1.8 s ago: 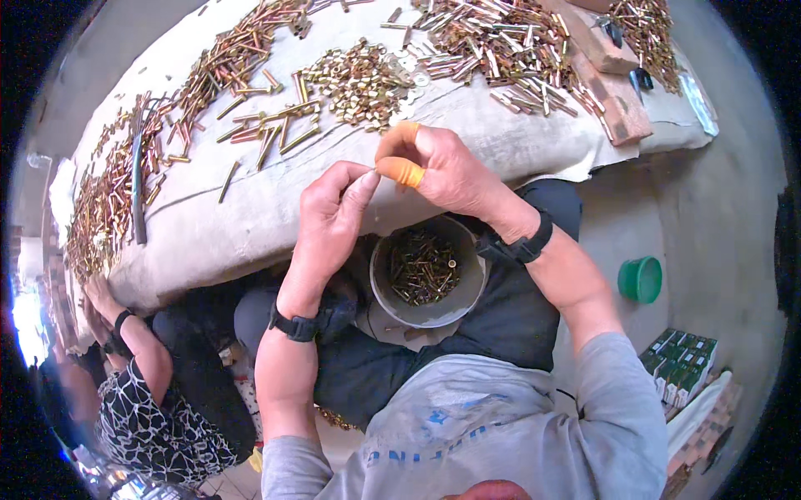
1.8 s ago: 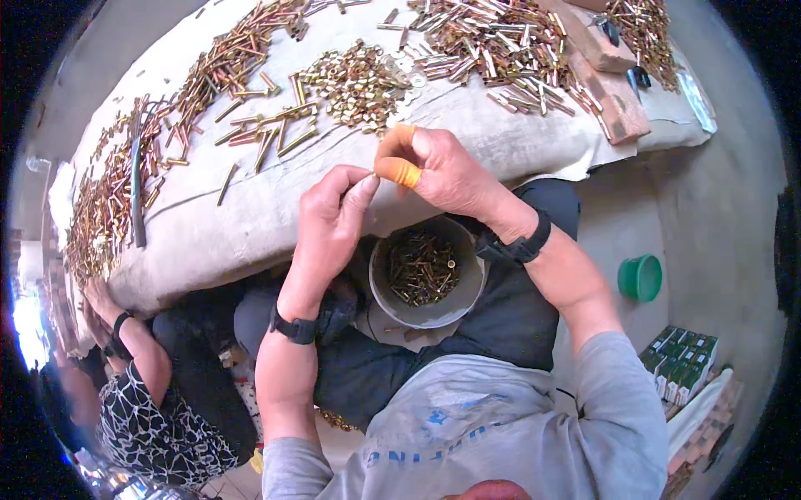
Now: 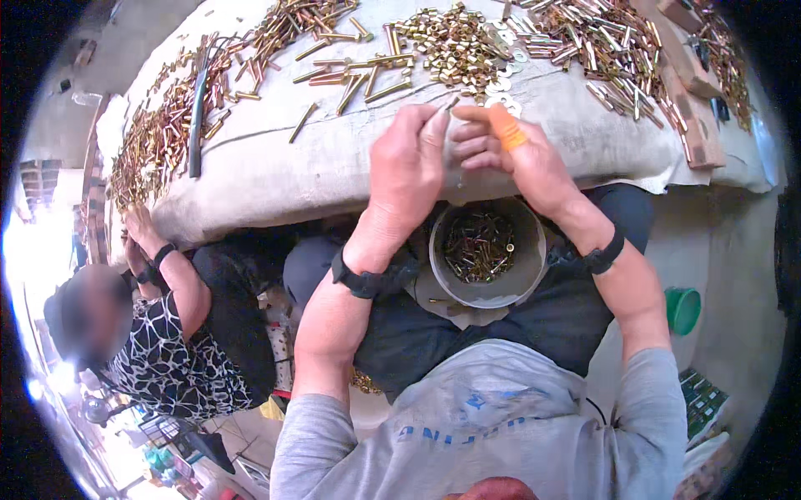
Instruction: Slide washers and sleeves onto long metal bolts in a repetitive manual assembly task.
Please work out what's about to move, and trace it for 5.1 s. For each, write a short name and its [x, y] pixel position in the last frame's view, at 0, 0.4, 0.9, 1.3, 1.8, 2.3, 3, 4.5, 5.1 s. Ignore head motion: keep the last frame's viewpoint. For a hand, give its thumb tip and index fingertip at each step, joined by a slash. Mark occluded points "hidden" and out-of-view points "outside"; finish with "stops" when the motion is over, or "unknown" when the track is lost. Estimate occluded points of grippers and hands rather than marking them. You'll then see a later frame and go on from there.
long bolt with sleeve: [448, 106] [442, 106] [469, 123] [495, 140] [523, 206] hidden hidden hidden hidden
left hand: [440, 120]/[441, 118] [438, 131]/[431, 112] [458, 127]/[462, 142] [493, 145]/[488, 147] [506, 167]/[509, 152] [494, 145]/[495, 138] [489, 145]/[493, 136] [489, 136]/[490, 129] [486, 135]/[485, 131]
right hand: [496, 110]/[455, 125] [500, 114]/[458, 116] [491, 118]/[476, 100] [498, 123]/[502, 138] [603, 69]/[605, 61] unknown

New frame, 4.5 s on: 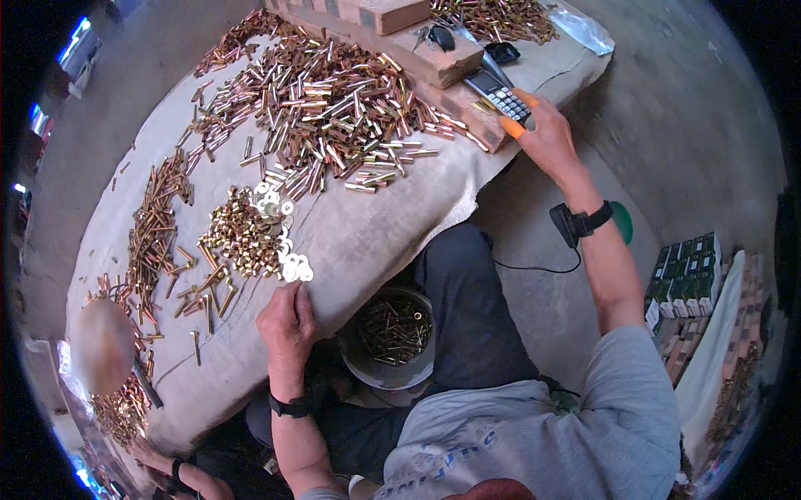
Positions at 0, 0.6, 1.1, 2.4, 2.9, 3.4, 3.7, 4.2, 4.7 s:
long brass-colored bolt: hidden hidden hidden hidden hidden [243, 313] [248, 311] [272, 297] [283, 293]
metal tube sleeve: hidden hidden hidden [343, 187] [318, 229] [311, 221] [317, 234] [305, 241] [282, 268]
left hand: [303, 291]/[300, 286] [301, 293]/[298, 290] [303, 292]/[300, 287] [198, 314]/[191, 306] [219, 288]/[217, 277] [234, 327]/[231, 310] [249, 333]/[244, 316] [275, 309]/[267, 301] [283, 312]/[280, 300]
right hand: [510, 116]/[519, 94] [379, 226]/[373, 202] [360, 155]/[380, 136] [345, 191]/[344, 182] [319, 233]/[317, 222] [310, 225]/[309, 216] [302, 251]/[310, 235] [296, 250]/[296, 238] [280, 281]/[272, 280]

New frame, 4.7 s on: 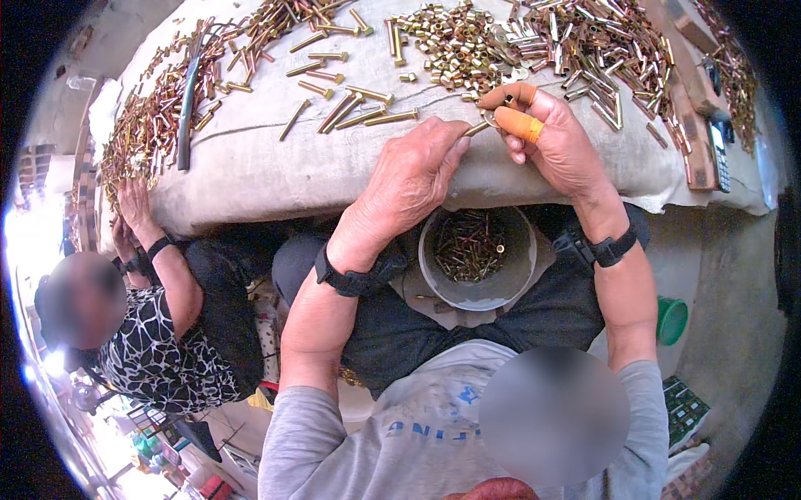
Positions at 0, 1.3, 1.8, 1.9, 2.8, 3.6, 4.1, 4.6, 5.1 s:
long brass-colored bolt: [476, 129] [465, 131] [445, 128] [448, 129] [462, 135] [461, 137] [454, 134] [459, 142] [459, 142]
metal tube sleeve: [511, 105] [476, 127] [459, 124] [461, 125] [471, 130] [468, 134] [462, 130] [468, 138] [467, 139]
small brass cone nut: hidden hidden [482, 94] [481, 111] [483, 126] [477, 130] [477, 124] [479, 134] [480, 134]
left hand: [461, 147]/[464, 133] [455, 125]/[467, 117] [454, 128]/[457, 128] [452, 129]/[454, 131] [463, 135]/[464, 139] [455, 138]/[461, 152] [445, 134]/[453, 148] [460, 146]/[455, 146] [462, 148]/[457, 149]
right hand: [499, 115]/[482, 107] [483, 115]/[460, 113] [487, 98]/[490, 86] [484, 120]/[481, 105] [482, 124]/[482, 127] [477, 128]/[479, 126] [483, 132]/[482, 117] [479, 126]/[478, 128] [481, 125]/[477, 129]

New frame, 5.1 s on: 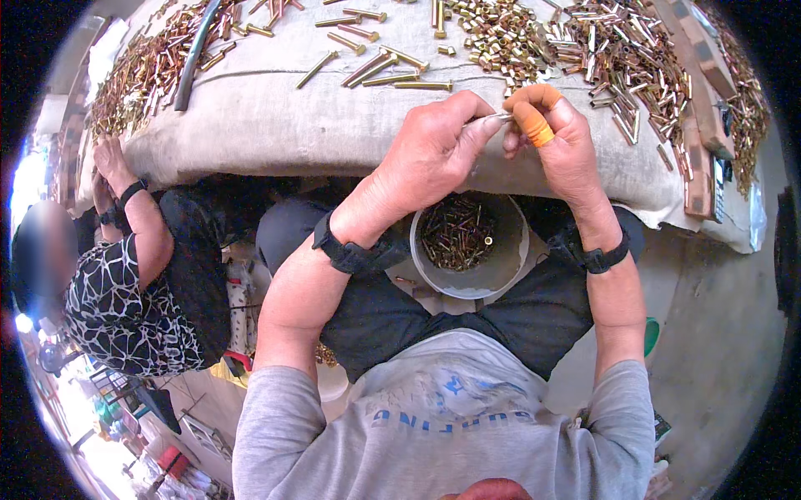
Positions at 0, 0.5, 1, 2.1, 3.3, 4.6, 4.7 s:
long brass-colored bolt: [491, 119] [494, 114] [490, 124] [474, 89] hidden hidden hidden
long brass-colored bolt: [423, 85] [423, 85] [423, 85] [423, 85] [442, 86] [507, 109] [507, 109]
metal tube sleeve: [499, 117] [502, 112] [500, 120] [481, 86] hidden hidden hidden
metal tube sleeve: hidden hidden hidden hidden [587, 103] [534, 89] [534, 88]
small brass cone nut: [511, 116] [512, 111] [516, 117] [489, 83] hidden hidden hidden
left hand: [494, 125]/[486, 126] [491, 118]/[487, 121] [491, 135]/[490, 127] [471, 90]/[467, 88] [429, 91]/[432, 75] [493, 114]/[491, 123] [492, 112]/[491, 123]
right hand: [514, 108]/[508, 111] [516, 110]/[508, 103] [527, 99]/[514, 122] [579, 94]/[507, 85] [586, 109]/[595, 103] [531, 100]/[514, 93] [532, 100]/[513, 94]

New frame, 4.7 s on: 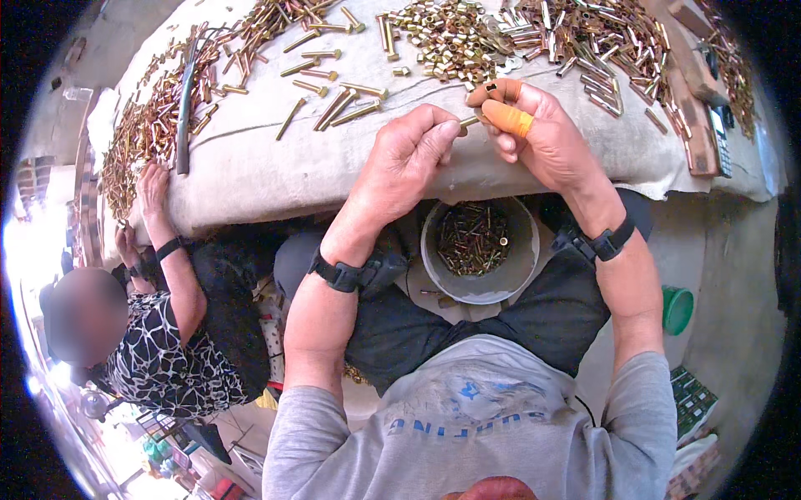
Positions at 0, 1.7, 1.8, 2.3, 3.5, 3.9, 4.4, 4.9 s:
long brass-colored bolt: [466, 122] [447, 127] [453, 117] [461, 128] [452, 115] [430, 104] [473, 129] [481, 141]
metal tube sleeve: [492, 91] [459, 121] [462, 110] [456, 125] [445, 111] [427, 100] [473, 125] [491, 135]
small brass cone nut: hidden hidden [477, 92] [467, 120] [453, 103] [436, 93] [481, 122] [502, 132]
left hand: [455, 127]/[461, 137] [438, 118]/[455, 115] [444, 118]/[460, 113] [447, 131]/[449, 139] [431, 125]/[430, 112] [428, 123]/[428, 118] [464, 134]/[464, 143] [480, 151]/[477, 145]
right hand: [492, 105]/[474, 102] [481, 105]/[469, 98] [487, 99]/[478, 85] [478, 126]/[477, 114] [475, 113]/[435, 120] [497, 109]/[460, 107] [488, 117]/[482, 116] [506, 125]/[501, 131]

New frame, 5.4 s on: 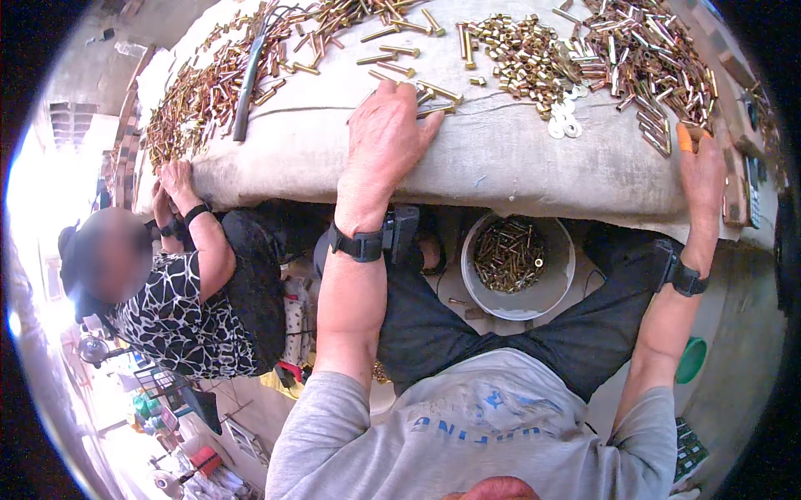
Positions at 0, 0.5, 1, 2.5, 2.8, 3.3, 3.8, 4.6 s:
bunch of long bolts: [419, 106] [461, 109] [454, 122] [508, 135] [499, 131] [495, 129] [492, 122] [479, 120]
metal tube sleeve: hidden [632, 106] [607, 102] [542, 131] [538, 140] [528, 139] [514, 134] [510, 121]
left hand: [429, 117]/[402, 99] [454, 125]/[451, 113] [459, 122]/[452, 114] [519, 144]/[519, 138] [510, 143]/[507, 138] [498, 139]/[498, 142] [494, 120]/[506, 121] [493, 129]/[502, 122]
right hand: [679, 127]/[688, 126] [632, 109]/[642, 111] [617, 105]/[600, 100] [547, 134]/[526, 130] [538, 148]/[525, 132] [537, 151]/[529, 132] [529, 123]/[522, 123] [544, 114]/[545, 102]

